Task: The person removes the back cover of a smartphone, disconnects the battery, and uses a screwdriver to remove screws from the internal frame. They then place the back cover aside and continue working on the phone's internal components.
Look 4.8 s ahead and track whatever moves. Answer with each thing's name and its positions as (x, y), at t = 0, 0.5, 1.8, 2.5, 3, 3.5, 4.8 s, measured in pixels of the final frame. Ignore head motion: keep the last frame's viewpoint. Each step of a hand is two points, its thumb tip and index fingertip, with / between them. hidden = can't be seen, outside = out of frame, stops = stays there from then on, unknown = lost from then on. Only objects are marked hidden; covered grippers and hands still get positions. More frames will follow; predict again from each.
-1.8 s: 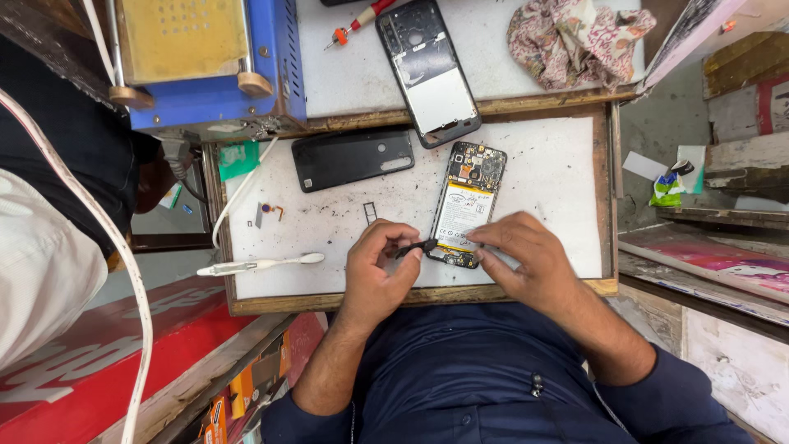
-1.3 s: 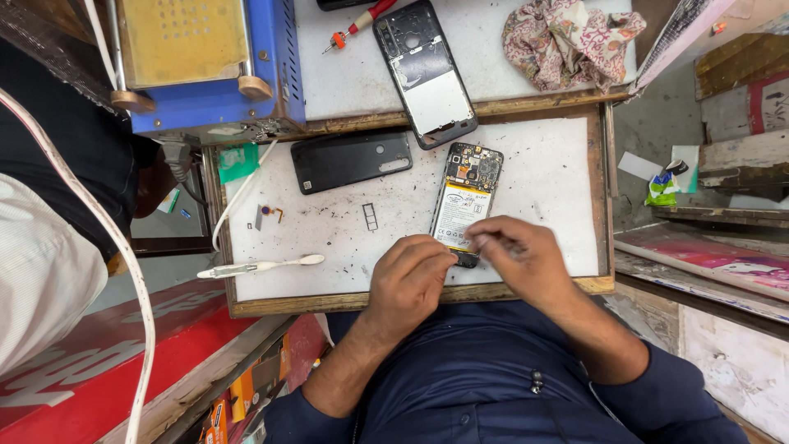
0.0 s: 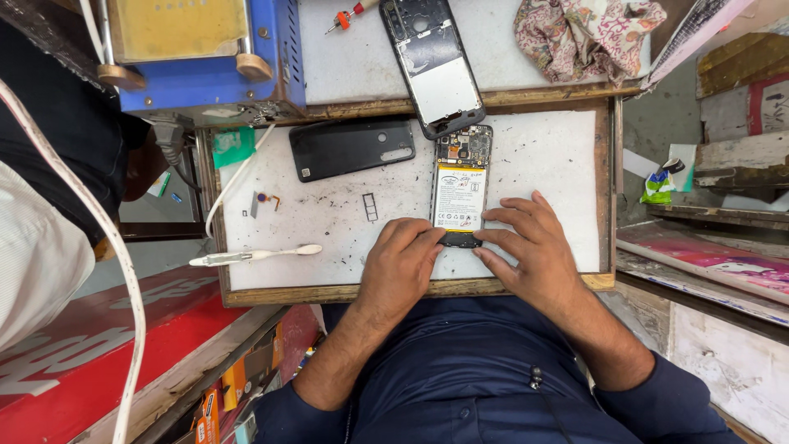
opened smartphone with white battery: (461, 186) (461, 187) (462, 186) (461, 188) (461, 188) (461, 188) (452, 201)
left hand: (439, 251)/(440, 230) (428, 263)/(436, 239) (421, 268)/(430, 236) (361, 225)/(353, 199) (277, 202)/(265, 174) (342, 192)/(334, 161) (444, 247)/(454, 211)
right hand: (479, 256)/(480, 237) (473, 251)/(480, 244) (489, 255)/(482, 240) (489, 264)/(482, 238) (492, 264)/(485, 249) (493, 267)/(487, 254) (519, 151)/(504, 135)

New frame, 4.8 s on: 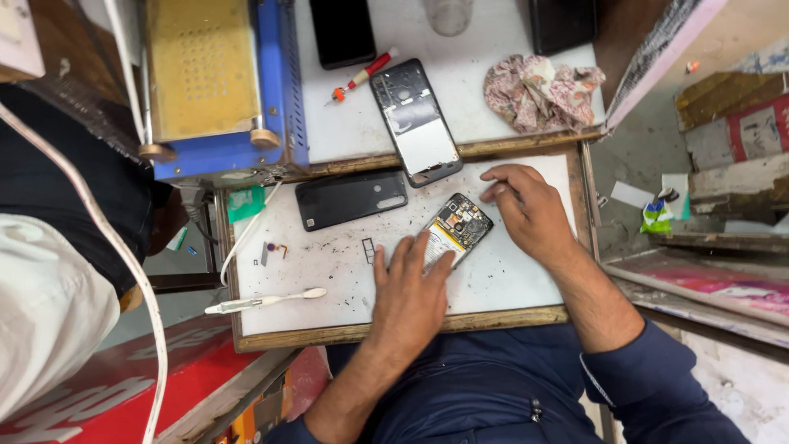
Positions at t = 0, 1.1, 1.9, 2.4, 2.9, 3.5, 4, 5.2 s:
black phone inner frame with silver panel: (415, 122) (415, 122) (391, 191) (437, 226) (370, 217) (457, 259) (442, 247) (441, 244)
left hand: (443, 285)/(450, 250) (476, 270)/(475, 236) (352, 233)/(350, 198) (367, 255)/(402, 231) (312, 260)/(350, 229) (413, 304)/(446, 266) (430, 305)/(436, 259) (438, 294)/(427, 261)
right hand: (505, 192)/(490, 178) (494, 194)/(481, 182) (502, 196)/(519, 154) (489, 207)/(489, 181) (510, 186)/(503, 168) (503, 191)/(493, 183) (490, 205)/(482, 196) (477, 210)/(473, 195)

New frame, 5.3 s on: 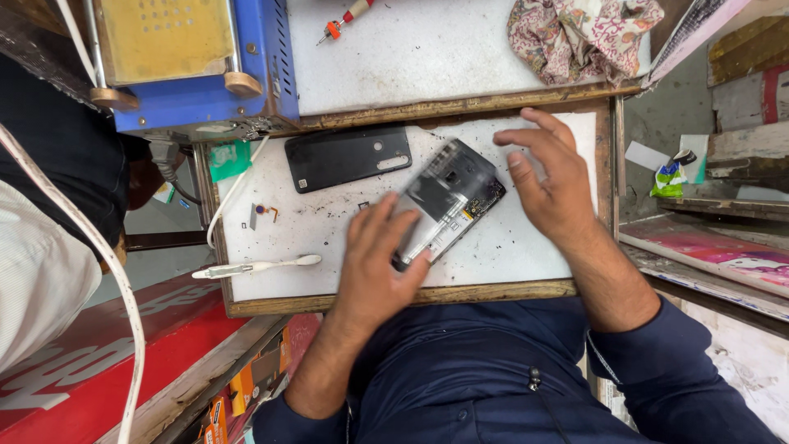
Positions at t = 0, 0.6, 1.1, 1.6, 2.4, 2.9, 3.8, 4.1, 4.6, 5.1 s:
black phone inner frame with silver panel: (439, 201) (381, 179) (378, 180) (378, 180) (378, 180) (378, 180) (378, 180) (379, 181) (380, 181) (449, 216)
purple fingerprint sensor with flex cable: (263, 210) (263, 210) (266, 215) (476, 191) (479, 189) (479, 189) (472, 188) (467, 193) stops
left hand: (424, 254)/(412, 214) (350, 223)/(337, 198) (268, 216)/(259, 206) (463, 198)/(463, 187) (467, 197)/(470, 189) (467, 196)/(470, 189) (465, 188)/(462, 173) (387, 227)/(372, 182) (382, 220)/(365, 168) (449, 259)/(432, 207)
right hand: (507, 154)/(501, 138) (517, 149)/(508, 136) (509, 153)/(502, 142) (491, 200)/(484, 180) (480, 212)/(475, 171) (480, 212)/(475, 171) (482, 208)/(470, 165) (499, 172)/(493, 156) (518, 149)/(518, 140) (506, 164)/(501, 151)

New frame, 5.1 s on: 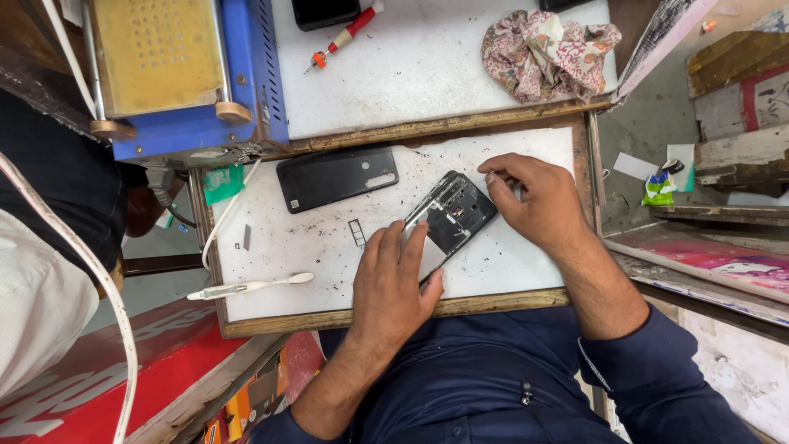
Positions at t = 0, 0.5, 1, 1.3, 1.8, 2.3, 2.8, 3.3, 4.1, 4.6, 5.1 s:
opened smartphone with white battery: hidden hidden hidden hidden hidden hidden (441, 243) (445, 243) (443, 234) (445, 238) (457, 237)
black phone inner frame with silver panel: (438, 231) (436, 226) (435, 225) (438, 224) (442, 224) (443, 223) (451, 236) (455, 238) (456, 226) (457, 233) (467, 232)
purple fingerprint sensor with flex cable: (453, 208) (453, 208) (453, 208) (453, 208) (453, 208) (456, 207) (469, 223) (467, 217) (464, 209) (467, 209) (477, 214)
left hand: (441, 273)/(421, 222) (440, 275)/(418, 228) (445, 276)/(422, 237) (443, 273)/(425, 234) (446, 275)/(427, 237) (449, 267)/(427, 209) (439, 234)/(437, 221) (447, 226)/(448, 218) (434, 224)/(438, 213) (437, 219)/(445, 226) (446, 228)/(449, 227)
right hand: (492, 179)/(486, 166) (464, 209)/(466, 183) (458, 228)/(461, 188) (467, 202)/(469, 176) (461, 223)/(466, 179) (462, 226)/(457, 164) (486, 210)/(477, 195) (472, 226)/(470, 194) (477, 212)/(482, 179) (489, 197)/(477, 200) (484, 212)/(475, 201)

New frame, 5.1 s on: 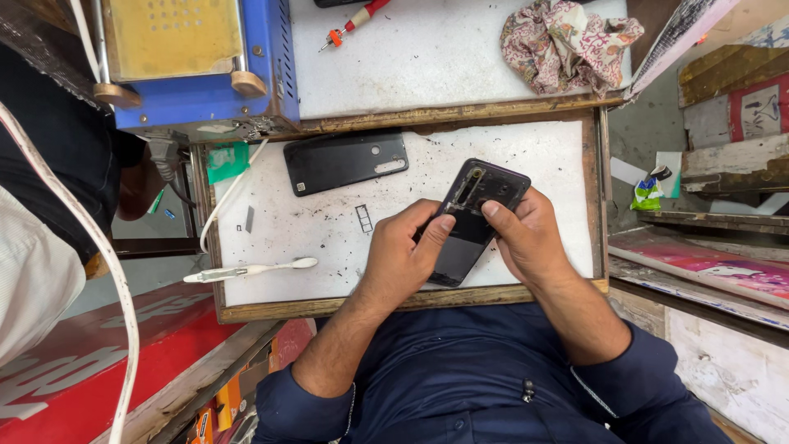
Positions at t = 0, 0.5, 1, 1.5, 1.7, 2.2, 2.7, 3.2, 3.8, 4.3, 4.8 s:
opened smartphone with white battery: (473, 223) (468, 230) (463, 235) (456, 225) (443, 230) (460, 220) (449, 217) (446, 225) (491, 206) (466, 215) (460, 214)
black phone inner frame with silver panel: (473, 223) (468, 230) (463, 235) (456, 225) (443, 230) (460, 220) (449, 217) (447, 228) (491, 206) (466, 215) (460, 214)
purple fingerprint sensor with flex cable: (486, 205) (480, 210) (469, 208) (457, 206) (452, 205) hidden hidden hidden hidden hidden hidden
left hand: (453, 218)/(455, 217) (448, 226)/(447, 233) (473, 246)/(463, 230) (450, 226)/(442, 213) (429, 203)/(439, 198) (447, 242)/(450, 215) (429, 227)/(416, 202) (439, 230)/(428, 205) (459, 220)/(449, 187) (456, 224)/(457, 201) (431, 222)/(425, 204)
right hand: (490, 204)/(480, 194) (491, 212)/(477, 201) (507, 225)/(498, 212) (479, 213)/(474, 195) (483, 239)/(481, 185) (487, 221)/(496, 204) (479, 218)/(473, 200) (463, 223)/(459, 209) (530, 214)/(524, 191) (487, 211)/(490, 187) (501, 207)/(505, 194)

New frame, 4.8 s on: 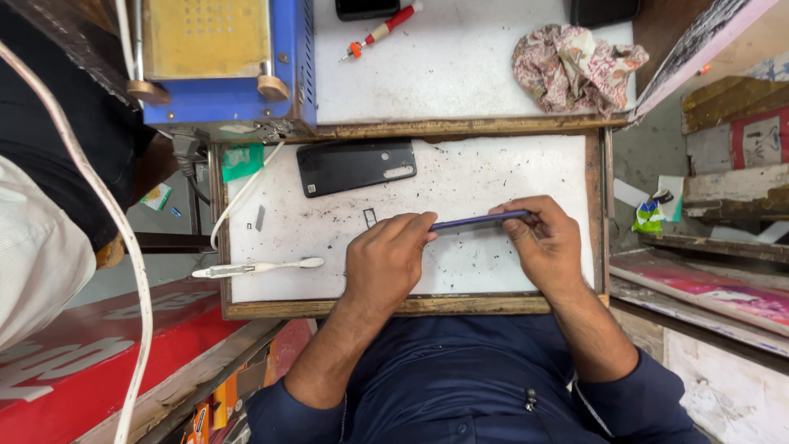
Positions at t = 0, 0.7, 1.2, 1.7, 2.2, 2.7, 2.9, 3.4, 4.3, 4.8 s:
purple fingerprint sensor with flex cable: hidden (445, 210) (463, 194) (454, 194) stops
red and white screwdriver: (381, 31) (381, 31) (381, 31) (381, 31) (381, 31) (381, 31) (384, 24) (408, 57) (435, 252) (438, 254)
left hand: (436, 230)/(432, 213) (404, 248)/(395, 212) (440, 224)/(433, 191) (286, 248)/(279, 219) (255, 240)/(243, 219) (387, 153)/(385, 104) (383, 59)/(393, 12) (394, 69)/(395, 47) (449, 254)/(447, 217) (459, 259)/(448, 219)
right hand: (505, 220)/(509, 208) (513, 248)/(521, 256) (465, 280)/(458, 265) (473, 252)/(464, 230) (502, 198)/(496, 175) (504, 169)/(489, 156) (500, 169)/(485, 158) (489, 173)/(478, 162) (467, 209)/(461, 189) (468, 200)/(463, 179)

